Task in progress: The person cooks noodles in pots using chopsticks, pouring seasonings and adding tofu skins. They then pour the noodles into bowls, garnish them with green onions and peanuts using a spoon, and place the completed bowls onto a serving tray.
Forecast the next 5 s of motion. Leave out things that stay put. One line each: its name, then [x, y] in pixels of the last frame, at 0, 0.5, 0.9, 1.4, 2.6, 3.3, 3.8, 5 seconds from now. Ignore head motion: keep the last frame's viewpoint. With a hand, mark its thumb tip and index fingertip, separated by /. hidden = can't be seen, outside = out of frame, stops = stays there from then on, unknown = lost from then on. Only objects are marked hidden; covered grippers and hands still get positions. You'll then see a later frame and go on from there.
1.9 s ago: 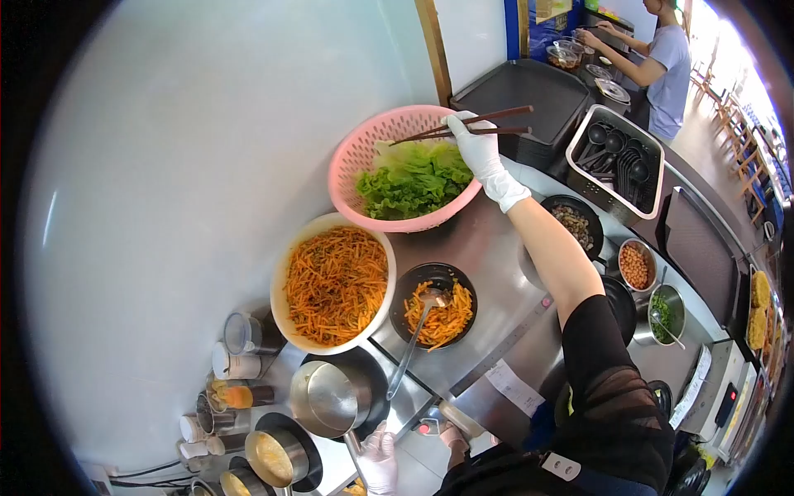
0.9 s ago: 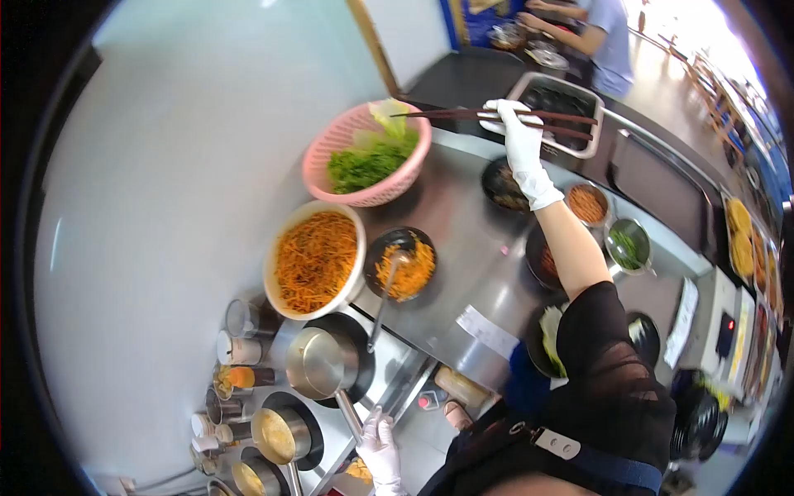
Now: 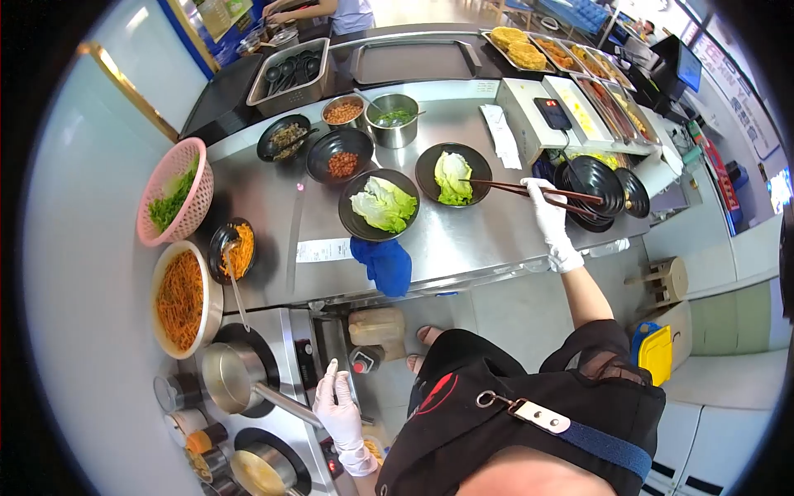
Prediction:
pair of long brown chopsticks: [531, 190] [408, 175] [240, 435] [234, 480] outside outside outside [221, 481]
left hand: [340, 378]/[334, 365] [359, 399]/[346, 392] outside outside [369, 467]/[373, 462] [394, 484]/[395, 478] [382, 478]/[385, 474] [348, 444]/[353, 443]
right hand: [531, 184]/[525, 184] [450, 146]/[429, 150] [235, 432]/[232, 434] [234, 487]/[236, 484] outside outside outside [212, 483]/[212, 476]

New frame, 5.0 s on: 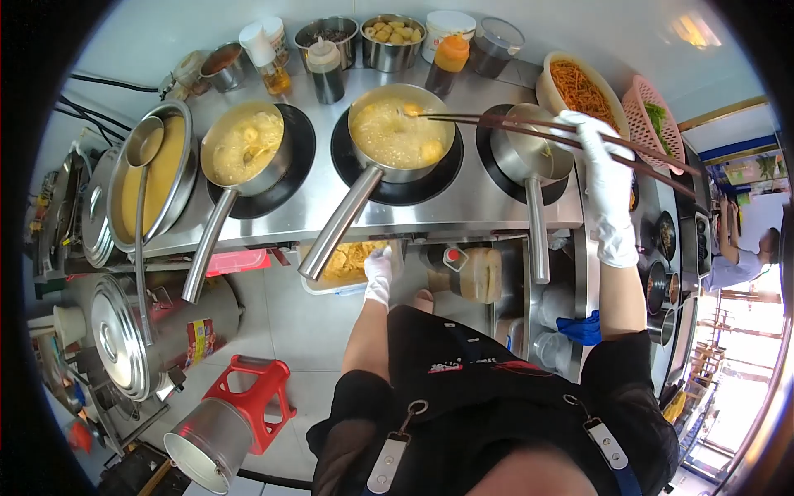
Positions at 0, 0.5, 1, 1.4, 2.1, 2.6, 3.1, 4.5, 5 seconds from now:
pair of long brown chopsticks: [564, 134] [485, 130] [489, 73] [289, 116] [376, 76] [475, 93] [486, 143] [115, 237] [121, 235]
dark sauce squeeze bottle with whitish cap: [325, 71] [325, 71] [325, 71] [325, 71] [325, 71] [325, 71] [325, 71] [289, 93] [288, 107]
left hand: [387, 247]/[386, 251] [292, 248]/[306, 246] [241, 258]/[233, 241] [207, 273]/[181, 261] [350, 244]/[348, 249] [352, 235]/[348, 237] [400, 274]/[401, 269] [129, 235]/[147, 237] [135, 233]/[153, 235]
right hand: [585, 126]/[569, 120] [478, 128]/[469, 129] [503, 63]/[485, 58] [268, 113]/[274, 116] [487, 70]/[452, 55] [593, 121]/[556, 98] [564, 149]/[539, 143] [286, 105]/[284, 68] [296, 117]/[289, 93]

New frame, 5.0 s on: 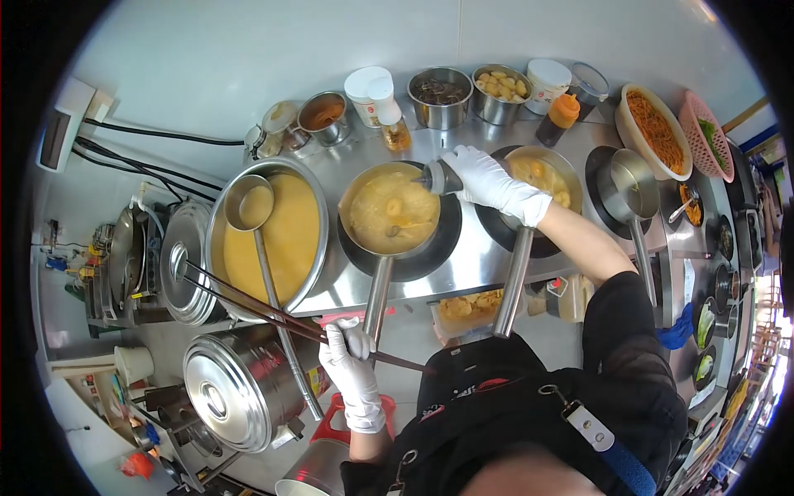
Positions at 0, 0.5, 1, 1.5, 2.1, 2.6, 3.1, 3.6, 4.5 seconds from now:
pair of long brown chopsticks: [304, 329] [352, 310] [394, 292] [364, 289] [398, 282] [458, 281] [477, 304] [461, 321] [327, 355]
dark sauce squeeze bottle with whitish cap: [447, 176] [548, 164] [595, 197] [491, 128] [449, 134] stops
chili oil squeeze bottle with orange cap: [558, 119] [558, 119] [558, 119] [558, 119] [561, 119] [579, 142] [611, 155] [591, 162] [488, 146]
left hand: [328, 326]/[353, 325] [370, 306]/[396, 305] [414, 289]/[439, 294] [387, 288]/[413, 288] [411, 277]/[436, 279] [475, 274]/[491, 281] [494, 299]/[513, 297] [475, 312]/[499, 307] [361, 350]/[388, 344]
right hand: [464, 188]/[454, 165] [558, 187]/[556, 149] [612, 210]/[608, 191] [490, 133]/[497, 103] [559, 128]/[584, 115] [583, 151]/[586, 123] [608, 156]/[607, 149] [604, 179]/[601, 154] [468, 153]/[466, 147]

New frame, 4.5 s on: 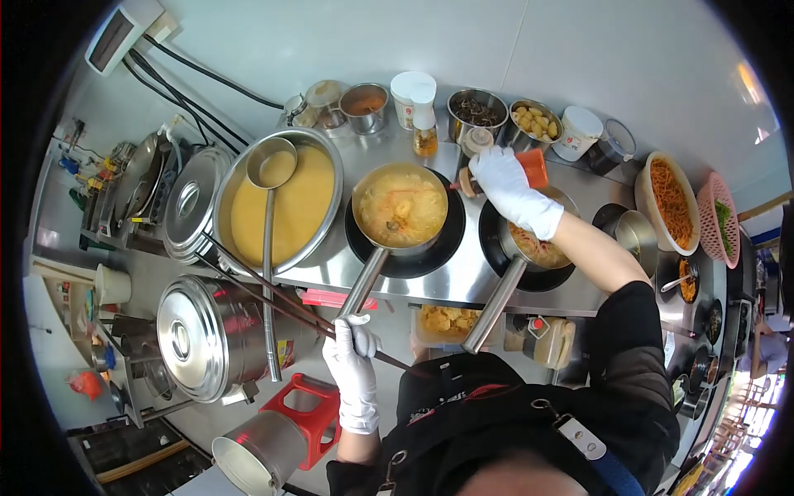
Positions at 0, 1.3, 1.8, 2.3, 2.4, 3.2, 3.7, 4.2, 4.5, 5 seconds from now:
pair of long brown chopsticks: [304, 315] [550, 269] [637, 289] [613, 289] [608, 292] [609, 297] [651, 294] [644, 289] [627, 296] [640, 278]
chili oil squeeze bottle with orange cap: [506, 174] [566, 164] stops
handful of fried tofu skins: hidden hidden hidden hidden hidden [461, 326] [571, 304] [573, 239] [575, 245] [564, 243]
left hand: [337, 319]/[362, 322] [544, 253]/[570, 247] [556, 353]/[558, 356] [459, 326]/[453, 307] [464, 322]/[449, 314] [456, 315]/[450, 311] [563, 297]/[562, 283] [548, 239]/[531, 219] [520, 331]/[516, 317] [498, 376]/[500, 367]
right hand: [485, 174]/[485, 167] [578, 317]/[607, 256] [629, 287]/[629, 275] [611, 293]/[612, 281] [606, 300]/[608, 288] [607, 301]/[605, 289] [650, 300]/[650, 289] [640, 293]/[640, 282] [621, 302]/[621, 292] [636, 276]/[633, 270]

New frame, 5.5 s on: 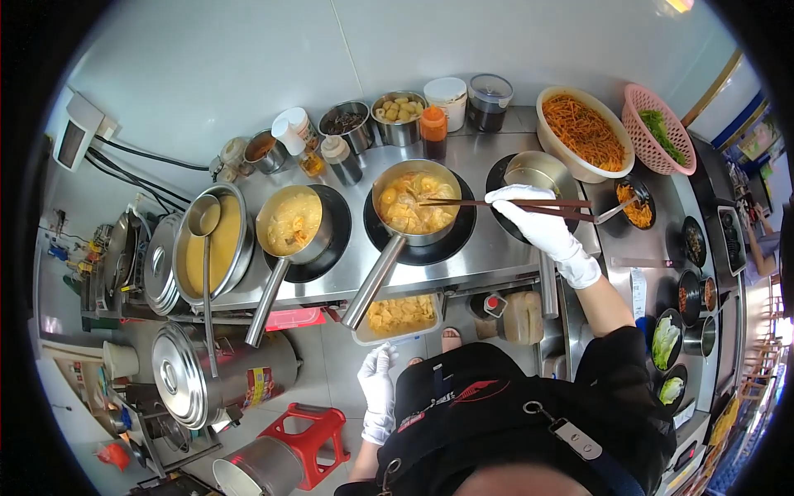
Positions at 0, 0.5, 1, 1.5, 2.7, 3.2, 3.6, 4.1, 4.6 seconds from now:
pair of long brown chopsticks: [509, 206] [490, 195] [482, 212] [422, 188] [289, 219] [309, 207] [314, 200] [324, 190] [352, 202]
left hand: [382, 352]/[388, 345] [380, 352]/[386, 346] [383, 348]/[389, 343] [365, 354]/[373, 350] [373, 324]/[376, 324] [379, 316]/[378, 318] [378, 318]/[372, 319] [382, 317]/[372, 317] [410, 303]/[406, 295]
right hand: [498, 206]/[494, 201] [479, 194]/[479, 195] [472, 217]/[467, 214] [416, 188]/[407, 184] [278, 225]/[274, 223] [298, 217]/[297, 215] [297, 212]/[294, 212] [316, 196]/[311, 195] [344, 198]/[341, 192]

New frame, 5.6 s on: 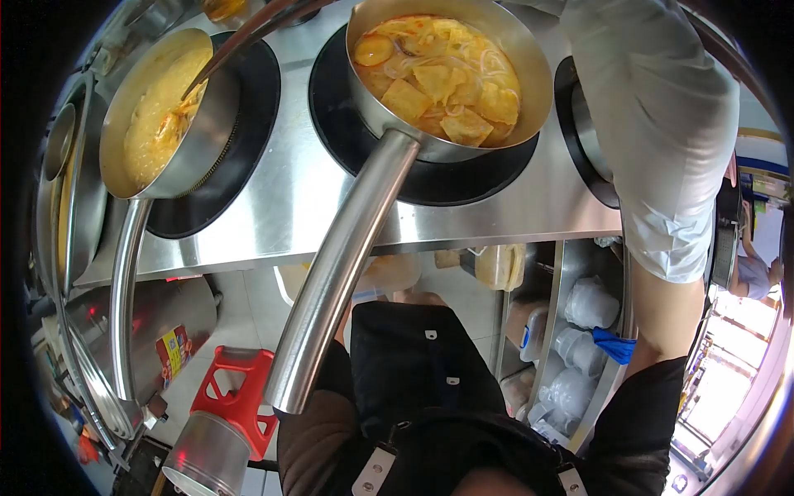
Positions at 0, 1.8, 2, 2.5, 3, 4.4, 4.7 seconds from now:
pair of long brown chopsticks: [279, 15] hidden hidden hidden [310, 1] hidden hidden
left hand: [372, 222]/[368, 211] [371, 232]/[369, 223] [371, 232]/[369, 223] [371, 232]/[368, 224] [372, 230]/[370, 223] [107, 89]/[113, 87] unknown

